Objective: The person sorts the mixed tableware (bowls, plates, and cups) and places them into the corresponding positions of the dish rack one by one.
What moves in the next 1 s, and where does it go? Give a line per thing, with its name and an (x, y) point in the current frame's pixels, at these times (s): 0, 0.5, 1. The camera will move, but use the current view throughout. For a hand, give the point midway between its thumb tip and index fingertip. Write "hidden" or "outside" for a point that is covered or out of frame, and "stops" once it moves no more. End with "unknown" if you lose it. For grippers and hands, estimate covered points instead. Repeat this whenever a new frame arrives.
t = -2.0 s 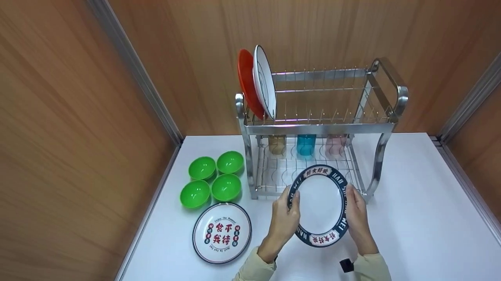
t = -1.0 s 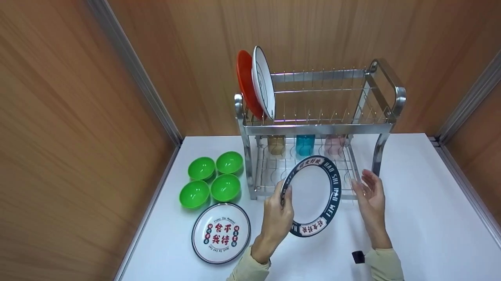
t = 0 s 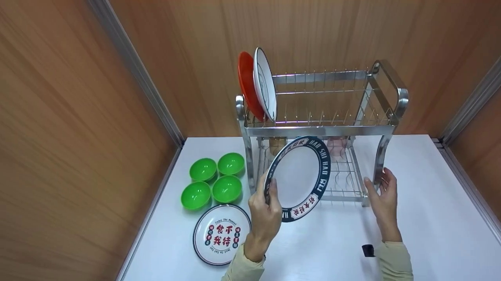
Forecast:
white plate with dark blue lettered rim: (297, 179) (287, 163) hidden
left hand: (271, 177) (259, 169) unknown

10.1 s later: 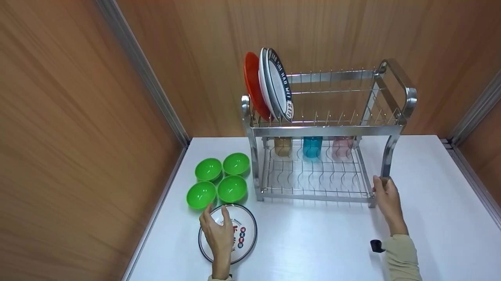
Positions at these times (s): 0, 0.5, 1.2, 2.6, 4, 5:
white plate with red Chinese characters: (228, 233) (228, 233) (227, 234) (230, 234) (262, 229) (293, 223)
left hand: (214, 206) (204, 222) (200, 238) (197, 238) (231, 223) (258, 210)
right hand: (372, 179) (372, 180) (372, 180) (371, 177) (354, 193) (311, 221)

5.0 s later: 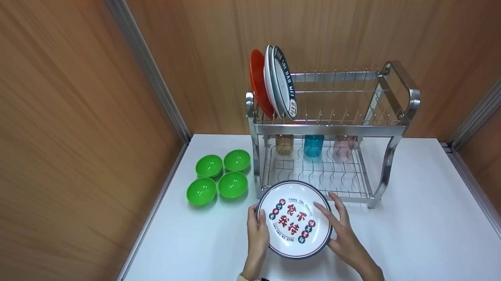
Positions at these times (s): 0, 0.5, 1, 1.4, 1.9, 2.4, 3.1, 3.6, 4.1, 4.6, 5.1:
white plate with red Chinese characters: (294, 219) (296, 218) (297, 215) (299, 209) (302, 200) (309, 191) (316, 184) (326, 169) (337, 151) (335, 135) (334, 113)
left hand: (259, 207) (261, 202) (260, 195) (260, 188) (266, 180) (257, 171) (254, 164) (256, 161) (257, 164) stops
right hand: (311, 219) (305, 229) (308, 232) (310, 228) (311, 219) (318, 210) (328, 204) (335, 194) (343, 180) (339, 165) (338, 143)

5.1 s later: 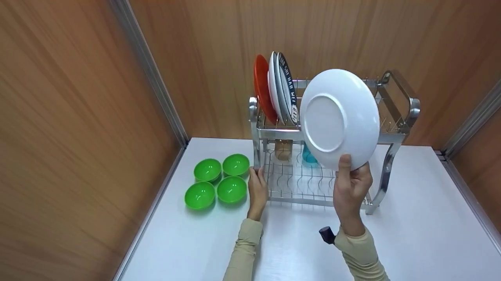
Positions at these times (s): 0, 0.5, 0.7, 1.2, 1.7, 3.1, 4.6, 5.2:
white plate with red Chinese characters: (340, 119) (336, 109) (332, 104) (325, 94) (319, 86) (305, 83) (296, 87) (297, 88)
right hand: (343, 149) (337, 137) (333, 131) (324, 118) (316, 106) (297, 98) (292, 99) (290, 101)

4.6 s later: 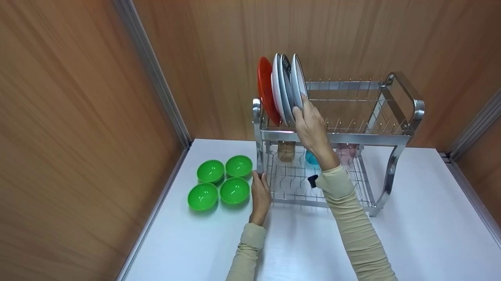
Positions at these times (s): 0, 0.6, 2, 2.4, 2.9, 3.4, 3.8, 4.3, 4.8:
green bowl: (235, 191) (235, 191) (235, 191) (235, 191) (235, 191) (234, 192) (234, 194) (247, 202) (260, 203)
left hand: (260, 173) (253, 174) (223, 198) (222, 201) (225, 199) (222, 200) (221, 200) (233, 206) (243, 204)
right hand: (296, 100) (294, 102) (286, 147) (279, 163) (274, 175) (269, 185) (265, 192) (263, 205) (264, 213)

